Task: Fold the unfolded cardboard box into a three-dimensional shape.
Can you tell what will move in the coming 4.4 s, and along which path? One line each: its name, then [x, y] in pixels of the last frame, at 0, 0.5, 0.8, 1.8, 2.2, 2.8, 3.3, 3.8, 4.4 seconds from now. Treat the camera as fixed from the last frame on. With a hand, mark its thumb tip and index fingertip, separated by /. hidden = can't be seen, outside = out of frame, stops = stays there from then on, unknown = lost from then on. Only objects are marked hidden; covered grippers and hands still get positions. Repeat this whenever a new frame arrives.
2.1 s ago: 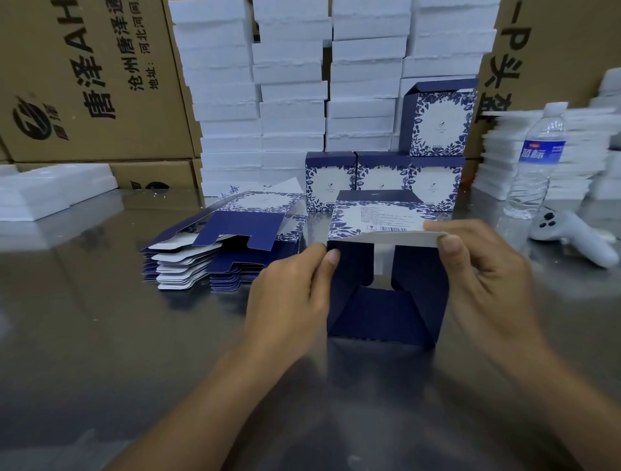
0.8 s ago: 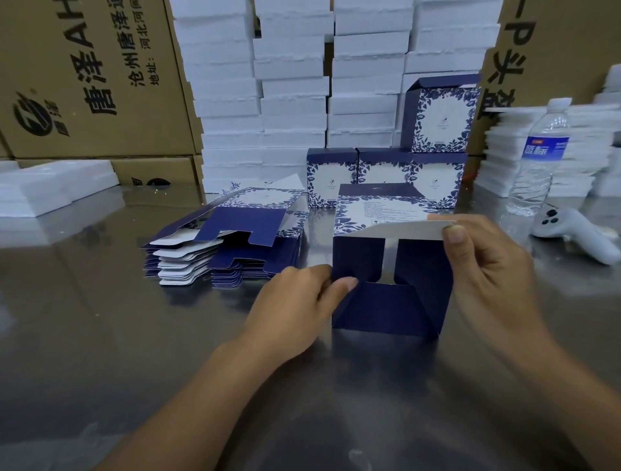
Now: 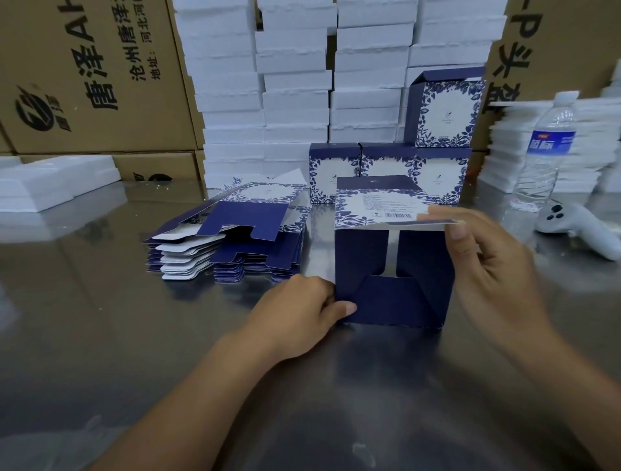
navy floral cardboard box: [392, 256] [394, 254] [397, 252] [389, 265] [391, 271] [385, 266] [382, 262] stops
left hand: [354, 299]/[326, 315] [352, 305]/[327, 317] [344, 311]/[328, 306] [388, 264]/[380, 228] [388, 251]/[389, 241] [374, 243]/[379, 242] [358, 237]/[363, 238] [343, 231]/[347, 238] [333, 231]/[339, 227]
right hand: [459, 213]/[421, 213] [461, 224]/[420, 214] [419, 266]/[432, 199] [443, 220]/[424, 209] [392, 248]/[401, 238] [403, 241]/[406, 233] [406, 236]/[404, 227] [411, 234]/[401, 231] [417, 227]/[413, 235]

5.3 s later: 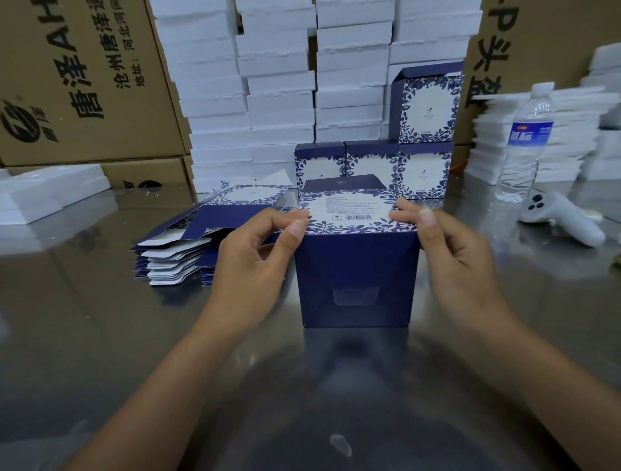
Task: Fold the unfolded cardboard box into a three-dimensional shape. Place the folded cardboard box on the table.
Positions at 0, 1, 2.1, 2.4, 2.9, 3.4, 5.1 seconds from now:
navy floral cardboard box: [356, 253] [365, 250] [350, 225] [400, 181] [342, 186] [381, 193] [317, 189]
left hand: [298, 224]/[310, 229] [344, 254]/[308, 195] [255, 223]/[287, 222] [284, 191]/[255, 164] [362, 267]/[299, 171] [381, 287]/[316, 173] [345, 245]/[269, 142]
right hand: [419, 210]/[388, 215] [364, 250]/[402, 199] [426, 206]/[413, 216] [419, 210]/[428, 223] [346, 265]/[355, 270] [341, 232]/[330, 203] [306, 239]/[312, 190]

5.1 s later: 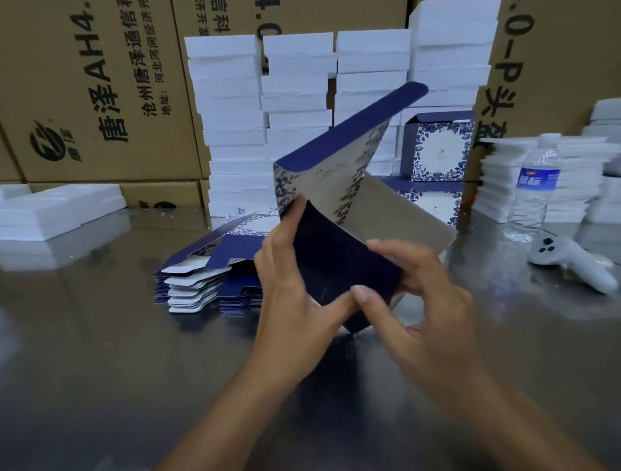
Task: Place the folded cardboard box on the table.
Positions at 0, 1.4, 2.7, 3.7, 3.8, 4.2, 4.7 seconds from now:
navy floral cardboard box: [354, 238] [378, 297] [362, 297] [371, 308] [371, 309] [374, 314] [380, 315]
left hand: [379, 292]/[315, 195] [358, 271]/[360, 289] [301, 247]/[310, 265] [301, 251]/[307, 232] [303, 252]/[309, 233] [313, 258]/[323, 235] [316, 265]/[322, 242]
right hand: [341, 283]/[347, 236] [368, 268]/[375, 288] [389, 268]/[404, 309] [414, 283]/[385, 283] [411, 295]/[388, 295] [407, 277]/[439, 308] [398, 264]/[387, 276]

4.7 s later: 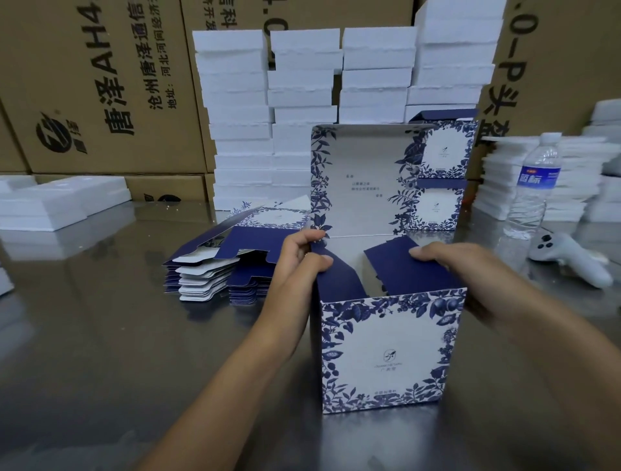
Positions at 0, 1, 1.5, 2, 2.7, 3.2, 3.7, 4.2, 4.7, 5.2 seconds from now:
navy floral cardboard box: [386, 303] [386, 303] [391, 304] [401, 305] [404, 321] [400, 320] [397, 324] stops
left hand: [326, 256]/[332, 233] [330, 258]/[338, 235] [336, 261]/[344, 238] [342, 250]/[324, 208] [336, 249]/[344, 244] [340, 227]/[354, 230] [374, 239]/[368, 251] [352, 229]/[346, 243] [339, 226]/[340, 248] [338, 227]/[331, 253]
right hand: [403, 256]/[392, 267] [410, 248]/[428, 256] [408, 237]/[424, 245] [406, 235]/[417, 231] [411, 197]/[409, 212] [371, 222]/[376, 244] [370, 231]/[378, 247] [368, 226]/[375, 242] [382, 229]/[391, 249] [394, 229]/[392, 247]

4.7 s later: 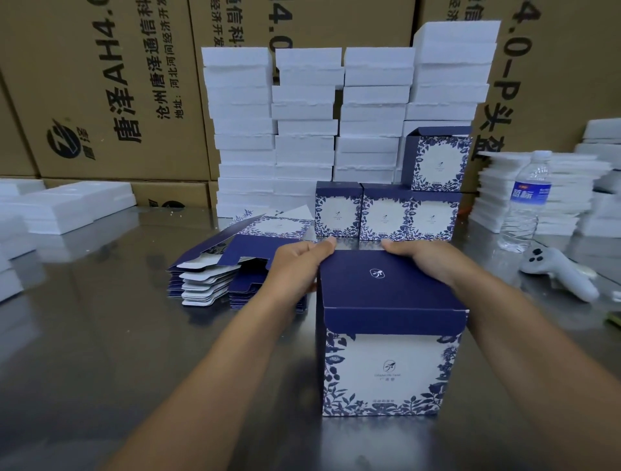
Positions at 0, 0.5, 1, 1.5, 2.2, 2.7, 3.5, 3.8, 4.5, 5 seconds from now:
navy floral cardboard box: [387, 331] [385, 334] [383, 341] [375, 341] [372, 289] [368, 287] [368, 285] [368, 283] [367, 282] [382, 278]
left hand: [336, 238]/[336, 259] [335, 239]/[327, 263] [334, 238]/[336, 255] [367, 246]/[362, 262] [386, 266]/[373, 257] [370, 259]/[368, 255] [348, 255]/[358, 255] [344, 253]/[355, 251] [343, 259]/[352, 250] [365, 274]/[373, 243]
right hand: [376, 241]/[384, 260] [388, 241]/[385, 258] [403, 237]/[402, 258] [407, 241]/[401, 260] [403, 246]/[393, 252] [381, 259]/[389, 259] [413, 255]/[406, 252] [412, 253]/[406, 250] [401, 257]/[399, 244] [337, 292]/[407, 237]

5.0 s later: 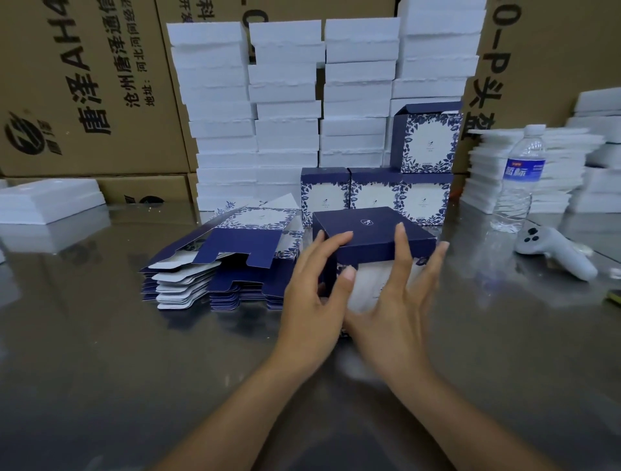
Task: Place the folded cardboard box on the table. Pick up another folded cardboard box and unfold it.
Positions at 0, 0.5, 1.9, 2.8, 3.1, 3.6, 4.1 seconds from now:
navy floral cardboard box: [374, 268] [389, 173] [377, 142] stops
navy floral cardboard box blank: [237, 231] [237, 231] [237, 231] [320, 230] [351, 229] [371, 258] [370, 264]
left hand: [354, 267]/[361, 232] [346, 280]/[343, 310] unknown
right hand: [325, 288]/[399, 223] [347, 188]/[404, 126] unknown

